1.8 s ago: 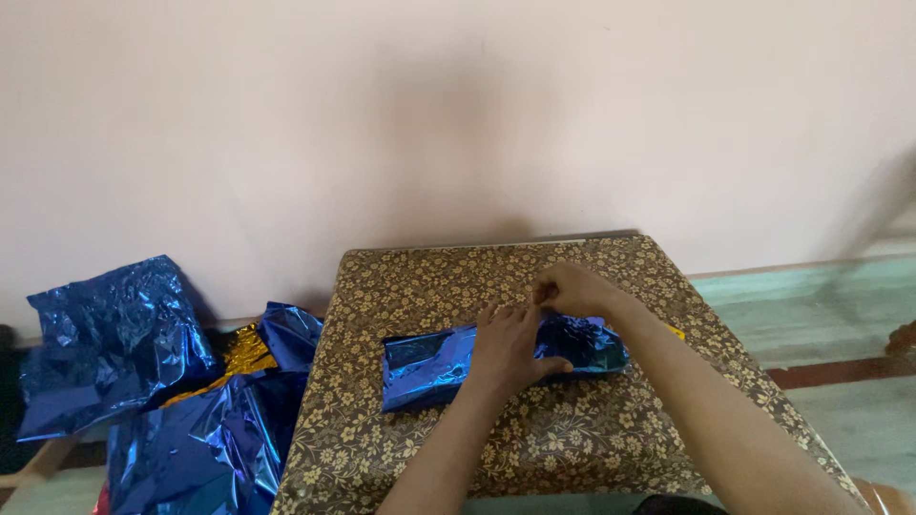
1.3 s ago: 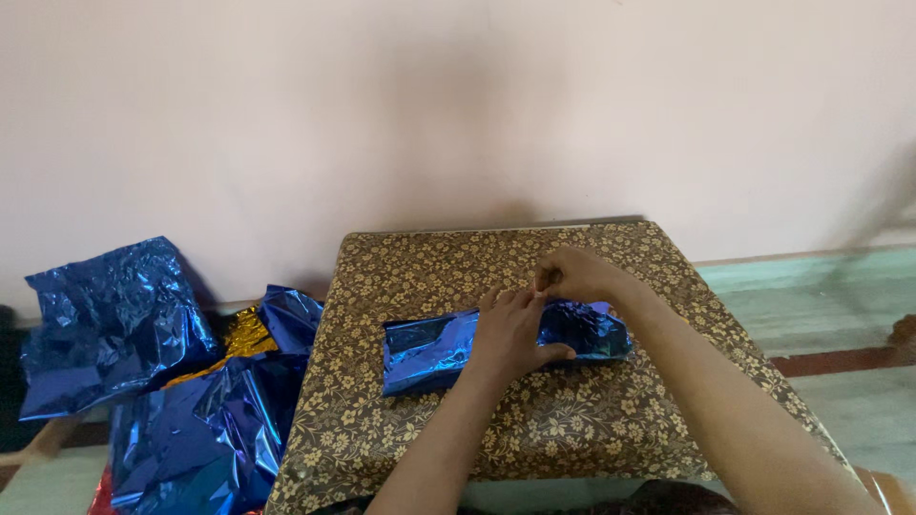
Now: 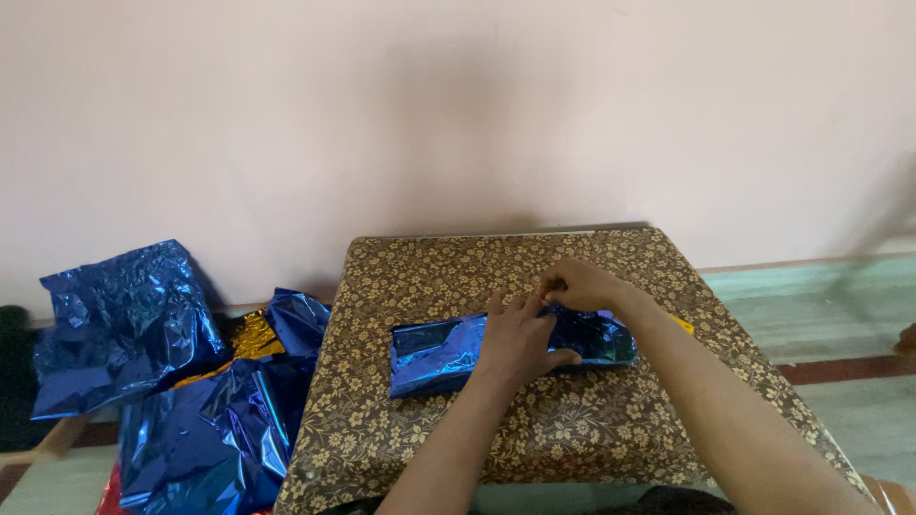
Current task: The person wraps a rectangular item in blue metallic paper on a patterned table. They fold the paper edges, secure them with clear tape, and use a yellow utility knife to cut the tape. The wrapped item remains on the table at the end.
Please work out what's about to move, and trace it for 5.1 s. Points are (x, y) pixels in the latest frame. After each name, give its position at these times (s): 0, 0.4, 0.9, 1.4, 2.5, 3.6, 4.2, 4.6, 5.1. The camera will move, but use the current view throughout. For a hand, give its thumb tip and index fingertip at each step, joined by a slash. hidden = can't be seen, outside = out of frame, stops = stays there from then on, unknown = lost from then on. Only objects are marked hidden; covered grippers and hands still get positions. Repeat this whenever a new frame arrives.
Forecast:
box wrapped in blue metallic paper: (508, 351) (507, 349) (508, 352) (506, 347) (505, 338) (501, 322) (501, 323) (499, 317) (497, 314)
left hand: (577, 366)/(545, 326) (577, 365)/(546, 323) (577, 366)/(548, 324) (578, 360)/(546, 308) (481, 386)/(479, 303) (500, 368)/(480, 302) (500, 369)/(499, 312) (500, 360)/(497, 320) (487, 366)/(474, 327)
right hand: (548, 301)/(543, 297) (547, 301)/(546, 295) (550, 296)/(552, 292) (549, 300)/(548, 297) (534, 373)/(532, 298) (536, 356)/(545, 344) (537, 360)/(544, 346) (535, 356)/(543, 345) (534, 350)/(539, 345)

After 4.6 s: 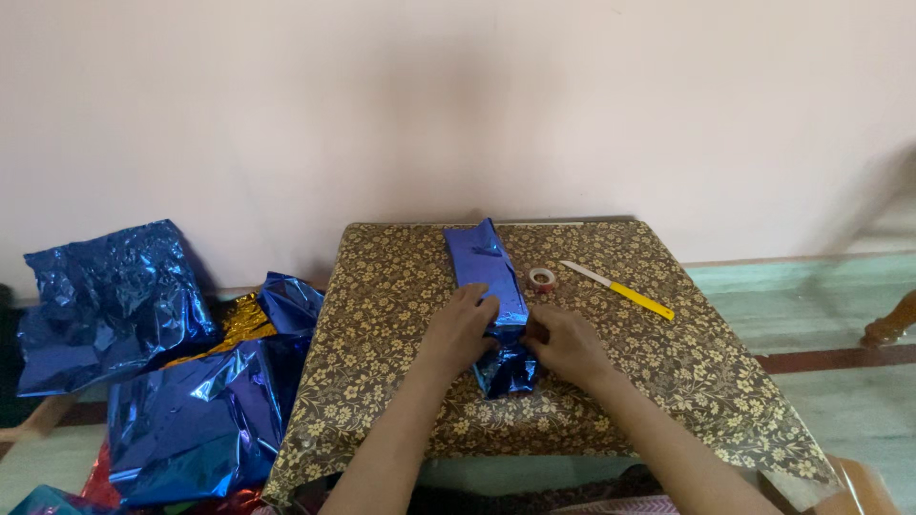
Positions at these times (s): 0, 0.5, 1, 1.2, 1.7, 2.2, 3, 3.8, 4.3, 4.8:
box wrapped in blue metallic paper: (492, 305) (491, 301) (497, 300) (496, 300) (498, 290) (497, 290) (499, 287) (496, 284) (495, 285) (492, 278)
left hand: (492, 346)/(491, 307) (481, 351)/(469, 313) (482, 343)/(468, 330) (484, 347)/(462, 331) (474, 340)/(476, 328) (484, 350)/(489, 328) (478, 351)/(485, 343) (494, 346)/(502, 340) (472, 345)/(496, 340) (482, 327)/(473, 313)
right hand: (527, 342)/(534, 332) (526, 336)/(530, 332) (526, 355)/(533, 345) (521, 354)/(534, 338) (518, 337)/(531, 327) (534, 329)/(534, 324) (553, 345)/(535, 339) (529, 336)/(531, 319) (524, 331)/(528, 324) (512, 363)/(525, 336)

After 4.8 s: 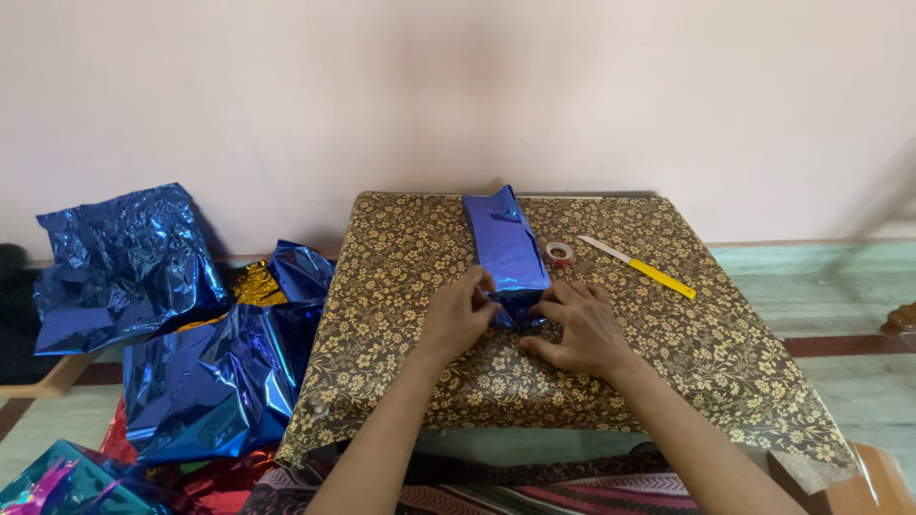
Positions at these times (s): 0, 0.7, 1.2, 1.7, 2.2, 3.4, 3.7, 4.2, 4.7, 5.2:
box wrapped in blue metallic paper: (508, 257) (509, 255) (509, 254) (506, 249) (506, 245) (508, 246) (509, 244) stops
small roll of clear tape: (558, 253) (558, 253) (558, 253) (558, 253) (558, 253) (558, 253) (558, 253) (558, 253) (552, 248) (524, 253)
left hand: (496, 307)/(487, 293) (497, 315)/(489, 314) (500, 315)/(500, 304) (505, 299)/(491, 296) (500, 296)/(489, 289) (514, 291)/(515, 292) stops
right hand: (526, 344)/(540, 318) (531, 315)/(529, 303) (542, 313)/(538, 308) (545, 303)/(536, 296) (536, 298)/(541, 297) (598, 259)/(592, 255) (634, 259)/(633, 253) (585, 263)/(586, 259) (561, 260)/(563, 255) (546, 271)/(538, 264)

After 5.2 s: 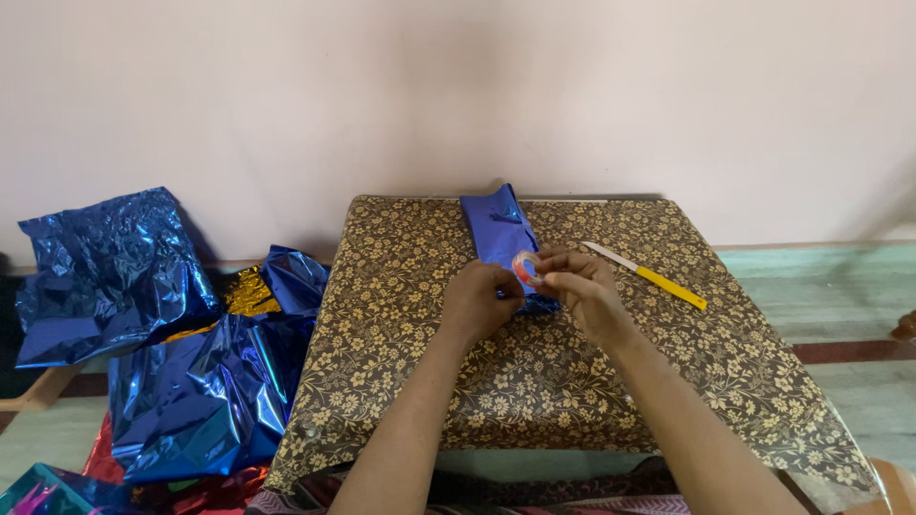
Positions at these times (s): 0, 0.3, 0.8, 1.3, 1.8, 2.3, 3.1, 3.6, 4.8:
small roll of clear tape: (528, 267) (532, 282) (549, 302) (579, 289) (563, 295) (555, 297) (551, 293) stops
left hand: (520, 302)/(516, 297) (522, 300)/(511, 293) (510, 294)/(514, 296) (541, 311)/(519, 297) (535, 299)/(527, 292) (533, 296)/(522, 293) (527, 293)/(522, 292) (518, 285)/(518, 287) (532, 303)/(524, 297)
right hand: (548, 281)/(540, 274) (547, 286)/(540, 266) (552, 288)/(540, 282) (580, 277)/(569, 274) (560, 301)/(549, 277) (558, 318)/(545, 275) (552, 317)/(542, 272) (547, 311)/(540, 271) (560, 310)/(544, 275)

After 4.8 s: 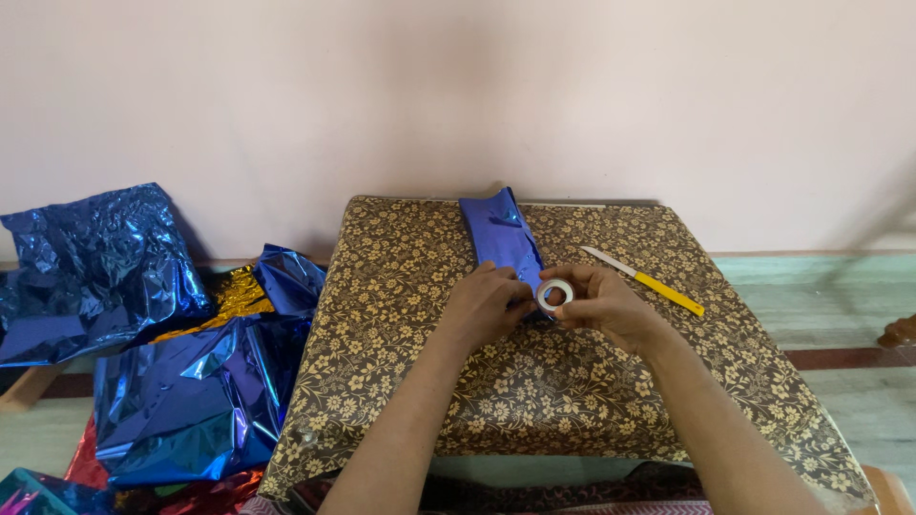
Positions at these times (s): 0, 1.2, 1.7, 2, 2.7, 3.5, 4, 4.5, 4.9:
small roll of clear tape: (554, 295) (550, 282) (554, 276) (555, 275) (541, 295) (531, 292) (532, 291) (531, 279) (528, 278)
right hand: (561, 315)/(545, 280) (547, 297)/(552, 273) (548, 295)/(553, 265) (558, 294)/(555, 267) (551, 311)/(540, 284) (537, 310)/(528, 278) (540, 309)/(530, 277) (542, 294)/(532, 263) (537, 288)/(523, 263)

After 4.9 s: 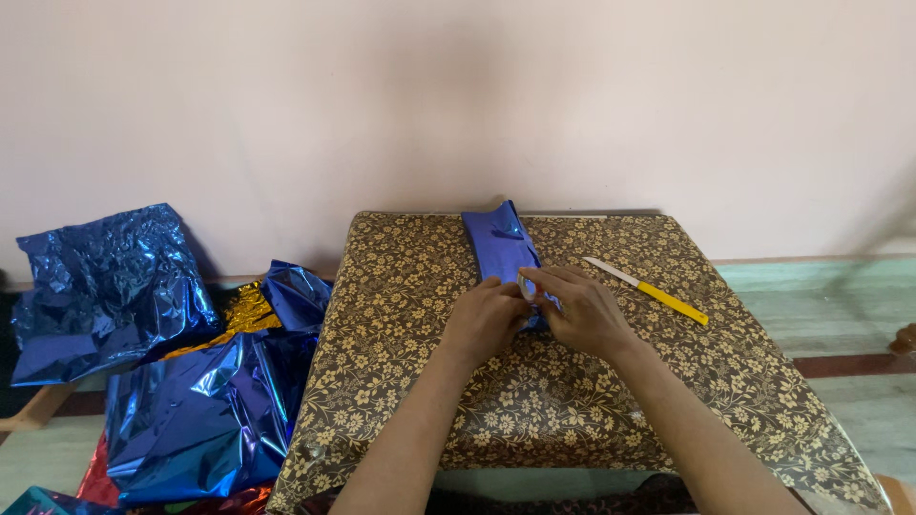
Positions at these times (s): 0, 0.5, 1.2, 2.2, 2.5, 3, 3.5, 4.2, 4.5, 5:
yellow-handled knife: (647, 289) (647, 289) (654, 292) (619, 299) (606, 302) (602, 301) (602, 301) (605, 303) stops
left hand: (523, 321)/(526, 314) (537, 297)/(523, 269) (529, 288)/(516, 258) (543, 287)/(522, 258) (544, 287)/(524, 255) (531, 297)/(537, 263) (527, 299)/(533, 288) (530, 293)/(536, 294) (535, 315)/(538, 295) (533, 318)/(538, 296)
right hand: (538, 296)/(524, 271) (532, 309)/(529, 269) (630, 289)/(630, 284) (597, 299)/(587, 298) (575, 305)/(572, 299) (568, 302)/(565, 303) stops

